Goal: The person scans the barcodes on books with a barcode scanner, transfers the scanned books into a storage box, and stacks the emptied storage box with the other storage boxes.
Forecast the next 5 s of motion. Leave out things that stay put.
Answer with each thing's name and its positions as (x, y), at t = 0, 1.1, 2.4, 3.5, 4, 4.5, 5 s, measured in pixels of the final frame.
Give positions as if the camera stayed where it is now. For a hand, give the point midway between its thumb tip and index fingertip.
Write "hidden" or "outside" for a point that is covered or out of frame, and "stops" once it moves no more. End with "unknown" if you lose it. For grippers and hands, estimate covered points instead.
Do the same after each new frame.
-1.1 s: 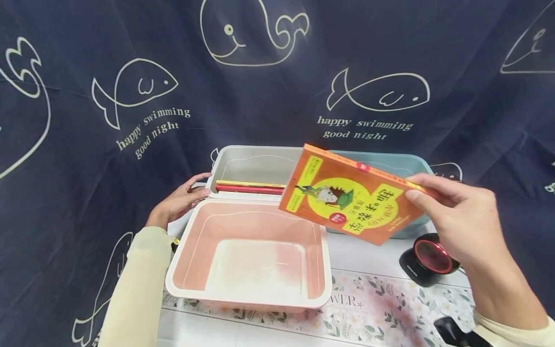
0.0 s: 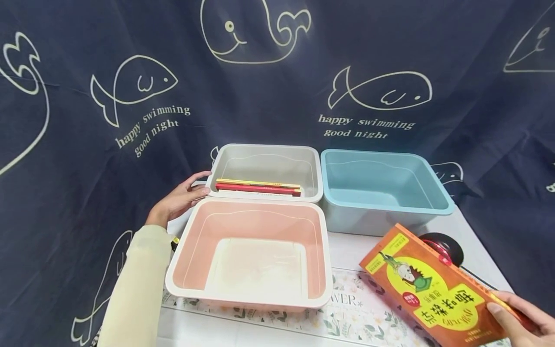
orange book with yellow cover design: (431, 287) (435, 284) (322, 151) (267, 155) (255, 171) (249, 178) (249, 179)
right hand: (501, 297) (503, 291) (367, 136) (297, 137) (282, 158) (275, 175) (277, 181)

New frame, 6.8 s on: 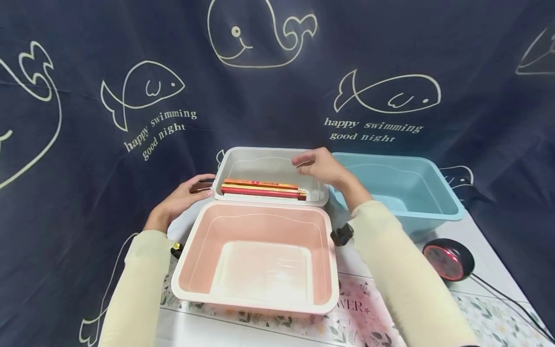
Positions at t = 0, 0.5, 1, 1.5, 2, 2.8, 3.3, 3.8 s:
pink plastic storage box: (258, 257) (258, 257) (258, 257) (259, 258) (259, 258) (268, 262) (306, 250) (364, 201)
left hand: (217, 185) (198, 208) (196, 235) (197, 240) (197, 240) (202, 242) (224, 227) (267, 170)
right hand: (301, 168) (327, 197) (339, 239) (338, 242) (338, 243) (350, 247) (403, 234) (480, 179)

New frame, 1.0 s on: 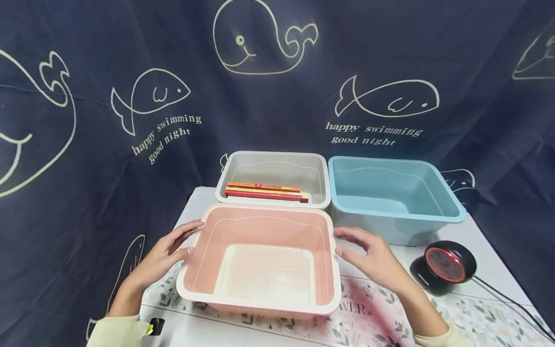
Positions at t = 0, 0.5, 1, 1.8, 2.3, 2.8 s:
pink plastic storage box: (262, 259) (262, 259) (262, 259) (271, 263) (308, 251) (364, 202)
left hand: (200, 236) (201, 241) (202, 241) (207, 243) (228, 227) (270, 172)
right hand: (341, 240) (340, 243) (340, 244) (352, 248) (403, 234) (477, 180)

